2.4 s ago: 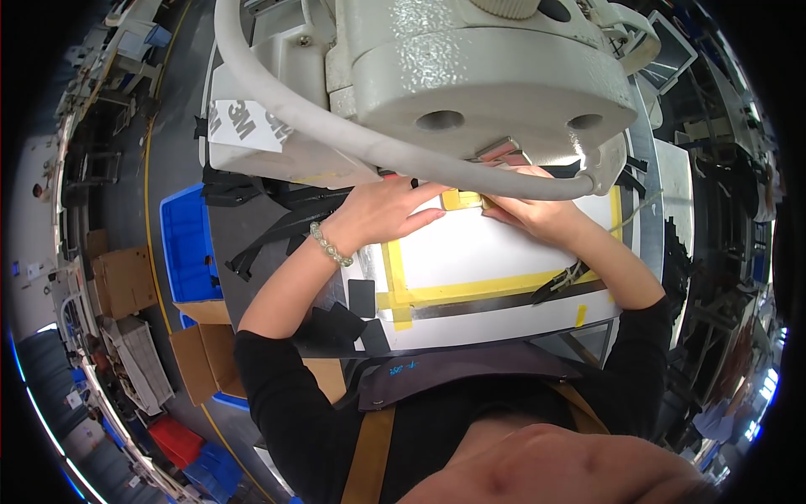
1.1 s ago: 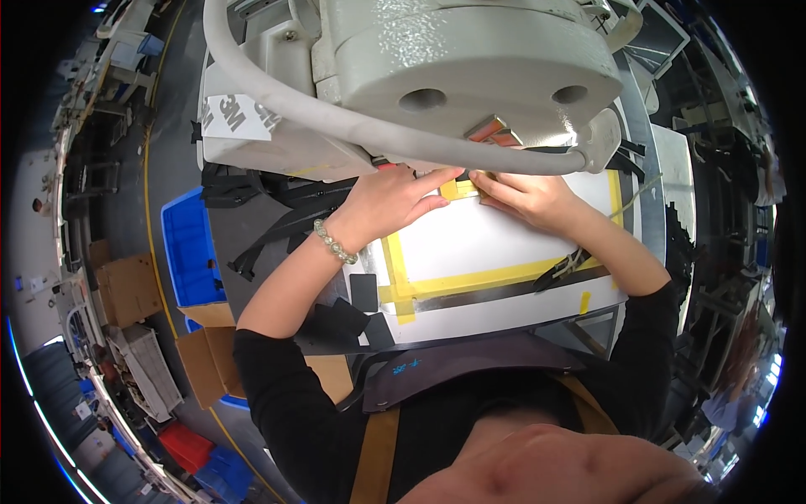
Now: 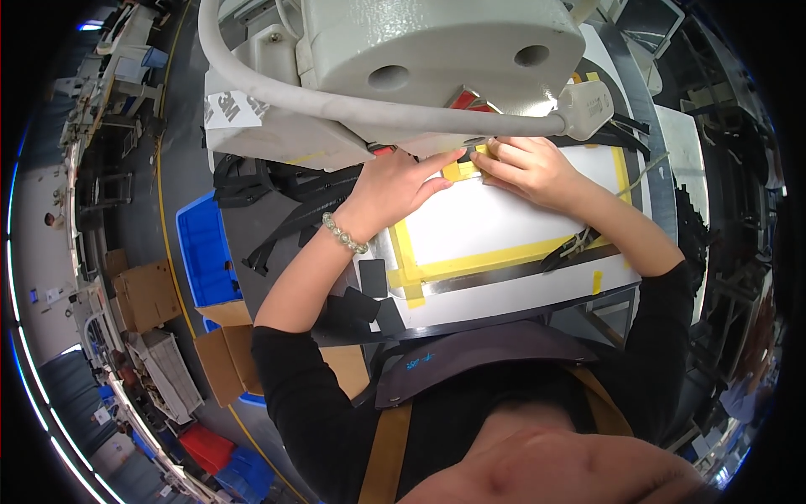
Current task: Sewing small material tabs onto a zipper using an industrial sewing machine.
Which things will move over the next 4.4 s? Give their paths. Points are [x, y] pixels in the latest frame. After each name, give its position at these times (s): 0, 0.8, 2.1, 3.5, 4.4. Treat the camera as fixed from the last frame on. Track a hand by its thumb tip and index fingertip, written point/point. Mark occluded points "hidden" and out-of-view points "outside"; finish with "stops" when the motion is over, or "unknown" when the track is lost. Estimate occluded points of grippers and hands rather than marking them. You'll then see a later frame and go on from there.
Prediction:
black zipper with end tab: [589, 135] [564, 135] [574, 127] [511, 146] [499, 148]
black zipper with end tab: [302, 217] [302, 217] [302, 217] [302, 217] [321, 213]
left hand: [448, 185]/[461, 152] [446, 182]/[461, 148] [422, 166]/[407, 159] [423, 206]/[430, 167] [430, 190]/[419, 165]

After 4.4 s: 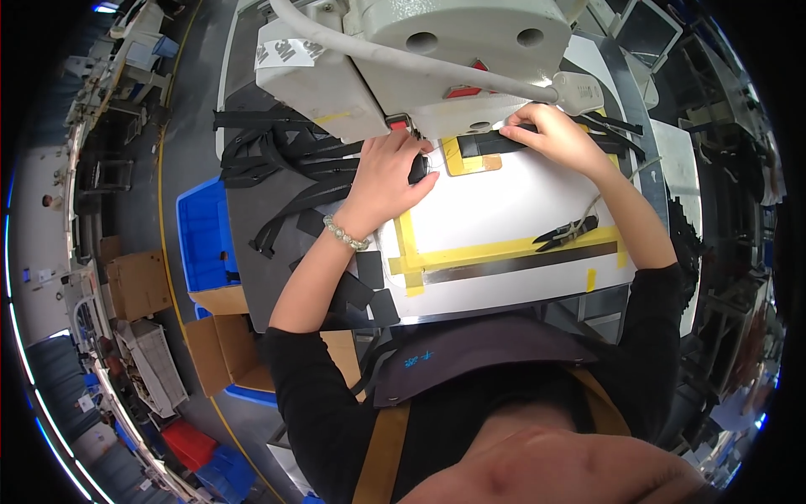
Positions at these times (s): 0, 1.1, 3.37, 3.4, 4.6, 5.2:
black zipper with end tab: [499, 144] [488, 139] [483, 268] stops
black zipper with end tab: [327, 192] [331, 194] [388, 212] stops
left hand: [432, 178]/[422, 155] [434, 177]/[435, 151] [450, 262]/[458, 218] [453, 267]/[460, 221] [469, 270]/[454, 219] [471, 274]/[452, 217]
right hand: [504, 131]/[517, 131] [486, 134]/[494, 126] [481, 291]/[484, 289] [478, 287]/[479, 283] [472, 292]/[476, 267] [473, 291]/[475, 266]

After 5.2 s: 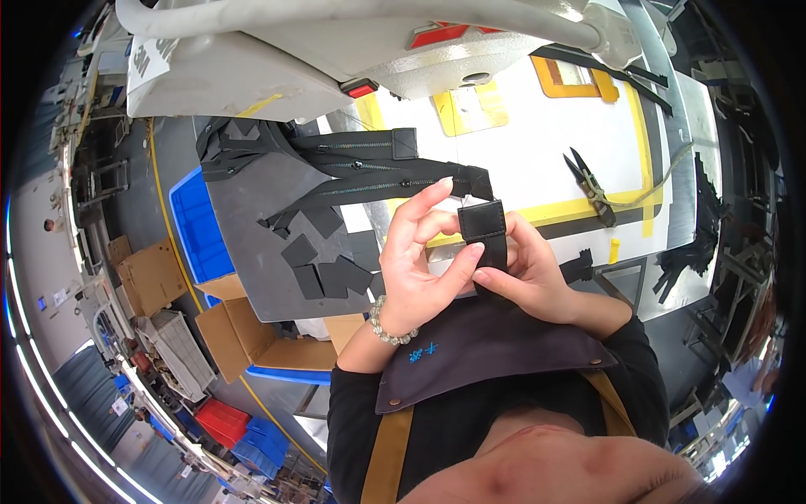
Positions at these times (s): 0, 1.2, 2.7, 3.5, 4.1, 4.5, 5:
black zipper with end tab: [490, 246] [495, 241] [505, 245] [483, 241] [494, 240] [477, 233] [476, 234]
black zipper with end tab: hidden hidden hidden hidden [222, 120] [222, 120] [256, 104]
left hand: [475, 253]/[447, 188] [479, 241]/[440, 176] [488, 237]/[450, 168] [472, 219]/[451, 163] [487, 238]/[465, 187] [276, 110]/[269, 93] [274, 97]/[264, 89]
right hand: [477, 273]/[479, 243] [482, 260]/[467, 216] [501, 258]/[500, 248] [514, 253]/[502, 216] [504, 232]/[499, 202] [489, 219]/[487, 201] [490, 223]/[490, 204]

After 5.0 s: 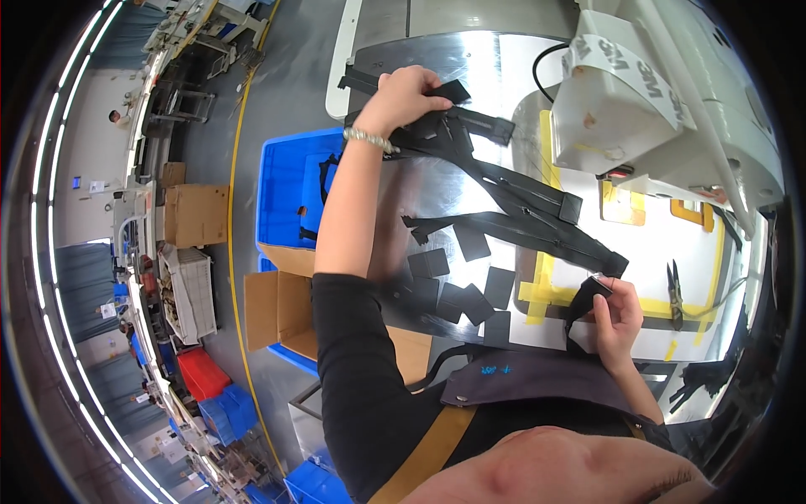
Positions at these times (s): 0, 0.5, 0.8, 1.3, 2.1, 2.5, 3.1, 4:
black zipper with end tab: [422, 101] [429, 132] [434, 135] [436, 132] [442, 131] [445, 132] stops
left hand: [443, 104]/[433, 91] [429, 123]/[424, 124] [431, 127]/[431, 117] [427, 130]/[430, 118] [435, 128]/[429, 125] [431, 131]/[435, 119] stops

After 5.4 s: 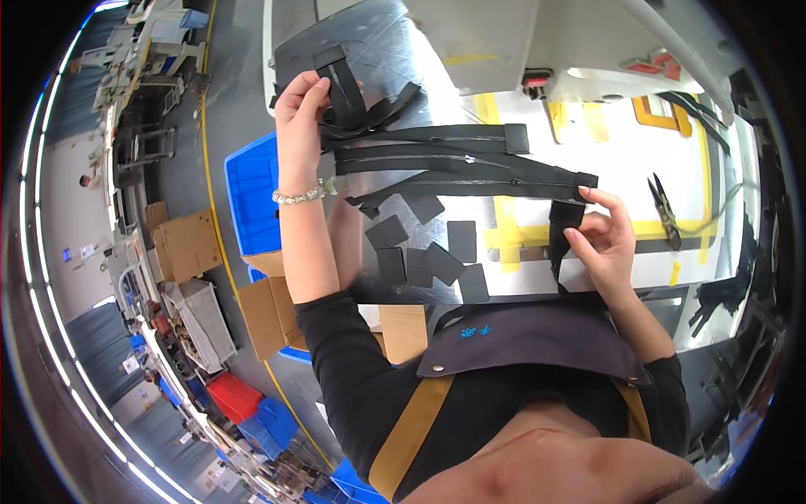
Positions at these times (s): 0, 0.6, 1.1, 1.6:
black zipper with end tab: [560, 237] [554, 235] [551, 235] [545, 222]
black zipper with end tab: [348, 101] [219, 127] [158, 223] [111, 253]
left hand: [324, 79]/[330, 81] [214, 114]/[212, 106] [121, 170]/[116, 175] [51, 216]/[53, 212]
right hand: [567, 235]/[580, 188] [563, 231]/[571, 193] [560, 225]/[563, 194] [554, 211]/[552, 181]

